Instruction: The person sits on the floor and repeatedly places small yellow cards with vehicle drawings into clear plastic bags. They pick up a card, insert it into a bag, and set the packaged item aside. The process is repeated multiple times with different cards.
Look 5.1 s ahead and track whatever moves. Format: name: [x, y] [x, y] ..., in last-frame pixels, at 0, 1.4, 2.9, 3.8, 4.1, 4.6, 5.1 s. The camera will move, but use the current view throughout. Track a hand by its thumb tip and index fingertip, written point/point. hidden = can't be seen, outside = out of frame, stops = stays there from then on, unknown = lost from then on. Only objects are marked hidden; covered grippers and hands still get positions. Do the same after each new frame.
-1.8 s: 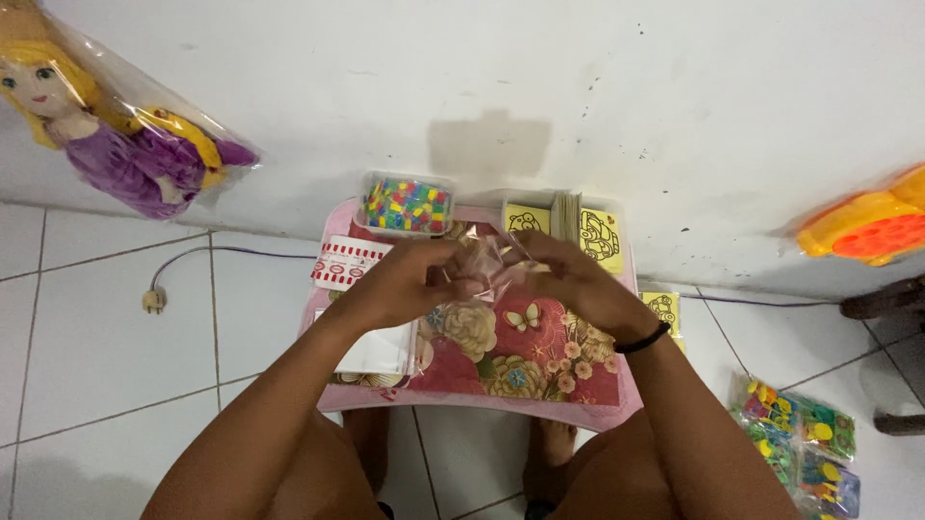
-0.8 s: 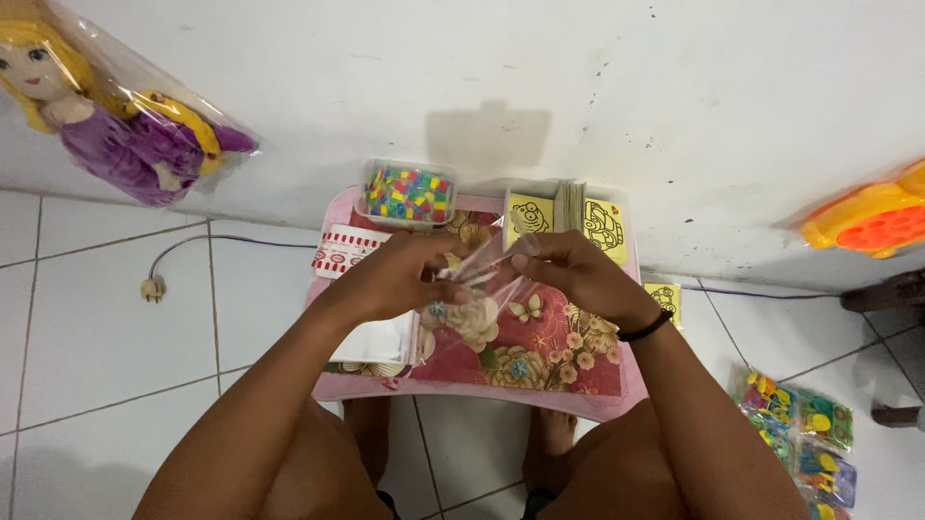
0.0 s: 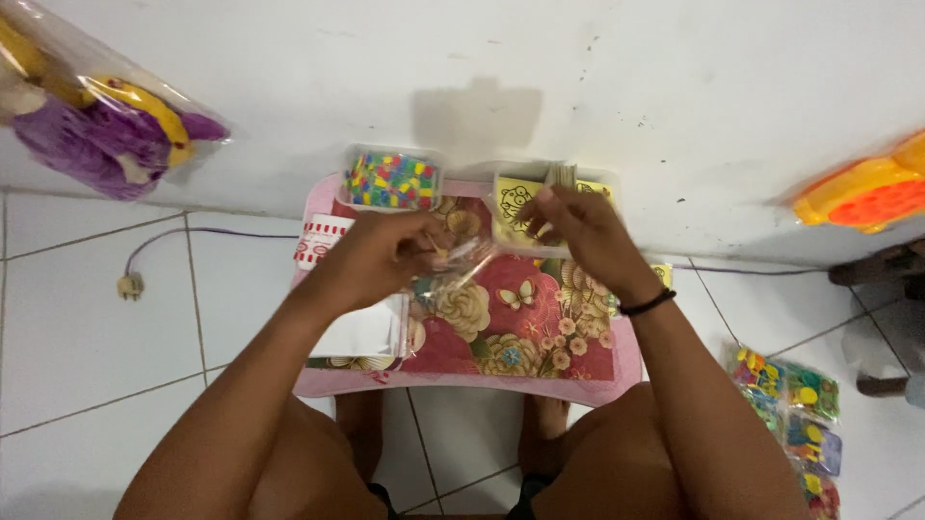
clear plastic bag: [454, 270] [427, 260] [446, 259] [450, 258] [450, 252] [449, 243] [456, 250]
yellow card with car drawing: hidden hidden [535, 202] [520, 198] [534, 193] [550, 162] [549, 164]
left hand: [439, 263]/[446, 246] [413, 256]/[424, 248] [431, 260]/[440, 246] [432, 254]/[441, 242] [432, 255]/[442, 245] [434, 241]/[443, 231] [444, 243]/[450, 229]
right hand: [537, 190]/[521, 217] [554, 205]/[553, 202] [559, 189]/[555, 179] [562, 193]/[541, 181] [564, 192]/[556, 166] [588, 165]/[581, 150] [586, 167]/[582, 159]

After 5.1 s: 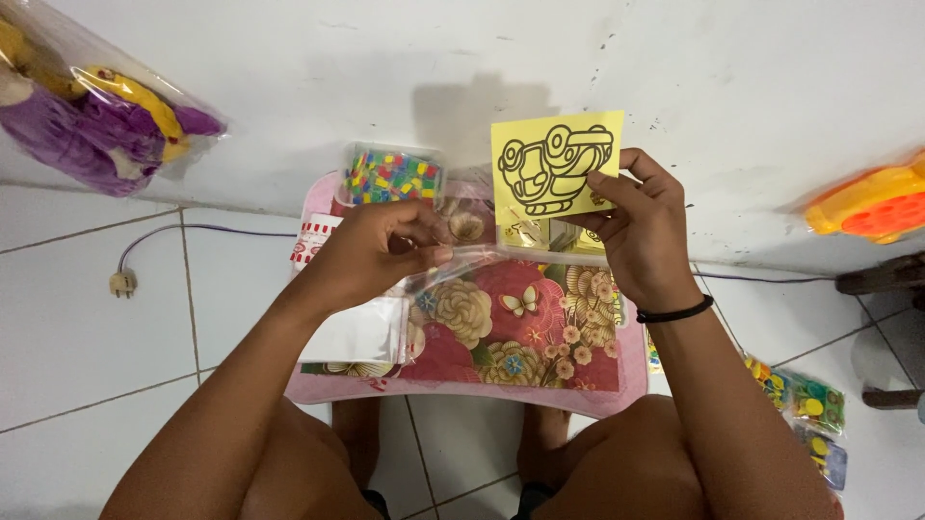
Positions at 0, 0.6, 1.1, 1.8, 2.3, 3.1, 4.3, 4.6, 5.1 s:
clear plastic bag: [457, 260] [450, 269] [451, 245] [484, 244] [480, 245] [476, 257] stops
yellow card with car drawing: [556, 170] [539, 184] [516, 210] [488, 241] [472, 256] [461, 273] [472, 274] stops
left hand: [443, 253]/[451, 237] [442, 245]/[446, 231] [451, 251]/[455, 243] [471, 243]/[483, 230] [472, 234]/[473, 228] [475, 238]/[472, 239] [486, 247]/[486, 245] stops
right hand: [596, 176]/[592, 166] [584, 186]/[582, 176] [551, 201]/[552, 181] [538, 200]/[534, 193] [527, 205]/[507, 210] [501, 237]/[490, 218] [495, 245]/[505, 236] stops

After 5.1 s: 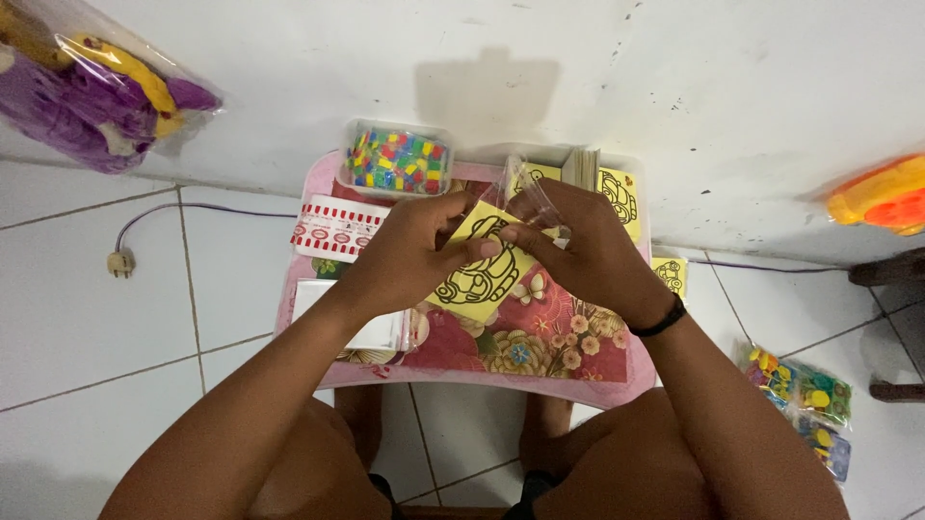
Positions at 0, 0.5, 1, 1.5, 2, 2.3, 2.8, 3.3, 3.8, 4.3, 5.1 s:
clear plastic bag: [494, 247] [504, 251] [504, 252] [499, 257] [498, 254] [498, 253] [501, 252] [502, 241] [492, 266] [486, 218] [416, 172]
yellow card with car drawing: [480, 261] [489, 268] [491, 266] [485, 273] [485, 268] [485, 267] [487, 271] [480, 260] [480, 282] [471, 244] [406, 201]
left hand: [494, 241]/[493, 238] [492, 246]/[488, 243] [501, 246]/[501, 236] [496, 241]/[500, 226] [489, 240]/[494, 224] [488, 239]/[493, 224] [488, 239]/[493, 218] [484, 234]/[487, 214] [492, 255]/[497, 247] [469, 216]/[462, 223] [403, 180]/[401, 163]
right hand: [505, 228]/[514, 223] [520, 236]/[519, 221] [521, 254]/[526, 240] [519, 240]/[521, 241] [515, 231]/[521, 244] [514, 234]/[522, 245] [524, 227]/[525, 211] [569, 179]/[569, 189] [538, 214]/[533, 207] [574, 174]/[587, 117] [520, 205]/[512, 147]

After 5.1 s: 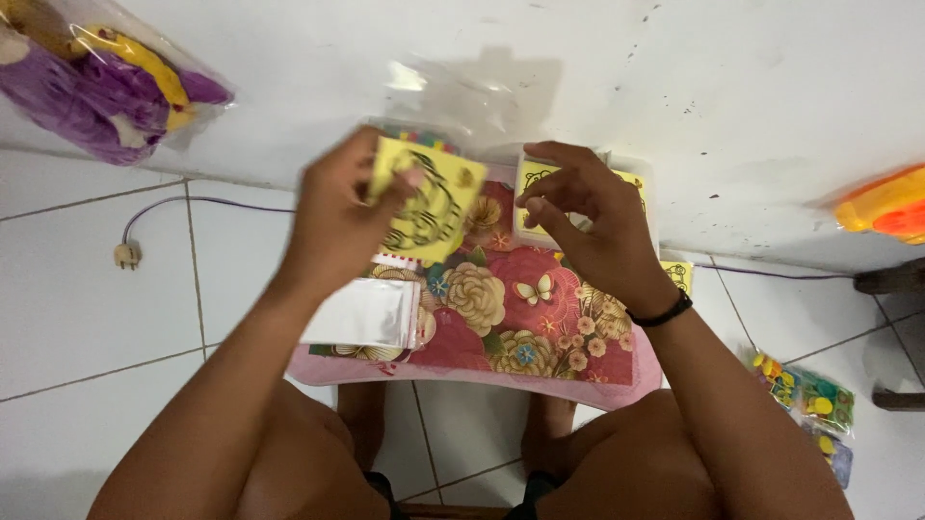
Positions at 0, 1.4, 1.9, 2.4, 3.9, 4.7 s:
clear plastic bag: [434, 170] [285, 209] [288, 216] [313, 214] [414, 268] [454, 285]
yellow card with car drawing: [423, 199] [273, 234] [271, 240] [296, 239] [382, 284] [431, 300]
bunch of small colorful pieces: hidden hidden hidden hidden [508, 212] [504, 256]
left hand: [421, 178]/[420, 162] [263, 212]/[261, 206] [263, 219]/[266, 214] [290, 218]/[293, 212] [398, 259]/[403, 252] [443, 264]/[452, 251]
right hand: [535, 206]/[530, 148] [410, 192]/[412, 155] [411, 192]/[424, 184] [431, 200]/[430, 176] [498, 217]/[490, 163] [532, 257]/[514, 198]

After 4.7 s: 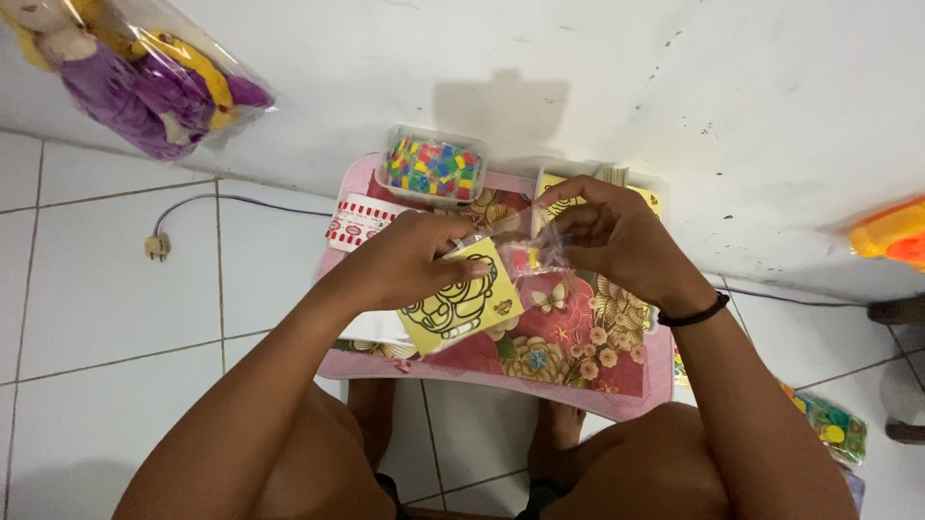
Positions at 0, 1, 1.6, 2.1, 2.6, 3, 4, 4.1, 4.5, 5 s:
clear plastic bag: [480, 283] [491, 282] [502, 274] [501, 276] [503, 278] [518, 272] [517, 280] [517, 281] [511, 276] [462, 212]
yellow card with car drawing: [457, 296] [461, 296] [473, 287] [471, 288] [473, 289] [491, 280] [490, 287] [490, 288] [485, 284] [440, 223]
bunch of small colorful pieces: [529, 257] [524, 254] [506, 257] [486, 261] [484, 264] [473, 261] [473, 273] [473, 274] [473, 267] [427, 211]
left hand: [471, 262]/[478, 251] [496, 273]/[493, 257] [487, 281]/[491, 251] [484, 278]/[499, 241] [491, 282]/[494, 236] [477, 275]/[497, 227] [467, 288]/[494, 235] [468, 290]/[495, 237] [472, 277]/[490, 235] [425, 220]/[438, 201]
right hand: [556, 259]/[541, 202] [512, 277]/[499, 246] [505, 262]/[498, 269] [502, 273]/[496, 260] [495, 277]/[490, 243] [486, 261]/[495, 249] [487, 274]/[492, 257] [491, 275]/[487, 255] [486, 273]/[491, 259] [544, 211]/[542, 203]

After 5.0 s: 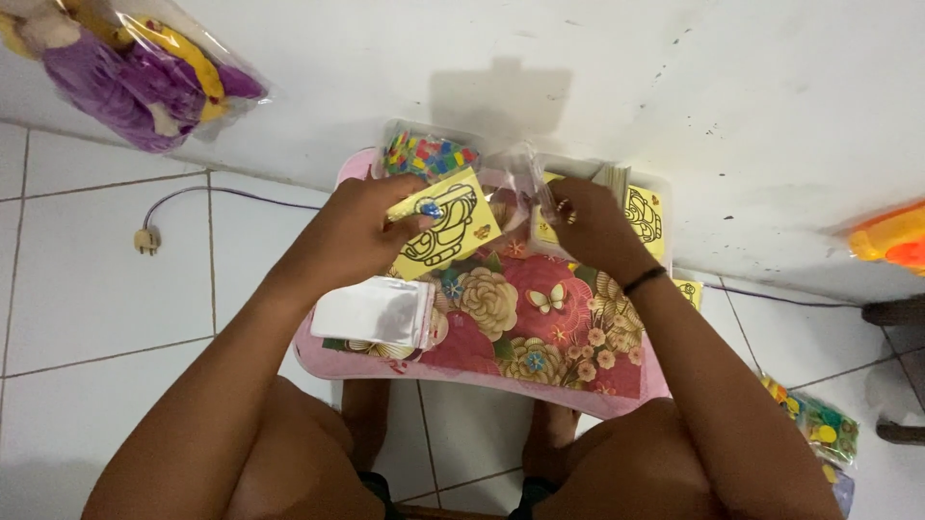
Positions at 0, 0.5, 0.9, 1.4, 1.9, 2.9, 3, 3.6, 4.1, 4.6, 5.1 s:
clear plastic bag: [462, 212] [464, 222] [466, 227] [461, 228] [480, 238] [502, 240] [502, 240] [514, 243] [522, 247] [520, 252] [515, 259]
yellow card with car drawing: [439, 224] [438, 235] [439, 240] [440, 240] [456, 249] [478, 254] [478, 255] [490, 256] [497, 255] [494, 258] [491, 265]
bunch of small colorful pieces: [426, 211] [427, 222] [427, 225] [429, 226] [445, 234] [464, 237] [464, 238] [473, 241] [473, 247] [475, 252] [473, 256]
left hand: [424, 221]/[438, 201] [419, 230]/[438, 214] [423, 235]/[442, 217] [422, 241]/[440, 221] [441, 243]/[459, 222] [462, 244]/[482, 224] [462, 246]/[482, 226] [476, 245]/[492, 231] [489, 271]/[498, 220] [487, 277]/[497, 221] [485, 284]/[500, 227]
right hand: [546, 210]/[543, 203] [508, 251]/[525, 247] [508, 230]/[507, 231] [543, 199]/[539, 190] [595, 188]/[583, 182] [568, 219]/[568, 203] [572, 216]/[572, 203] [552, 237]/[549, 222] [543, 241]/[545, 233] [539, 243]/[536, 238] [538, 258]/[533, 264]

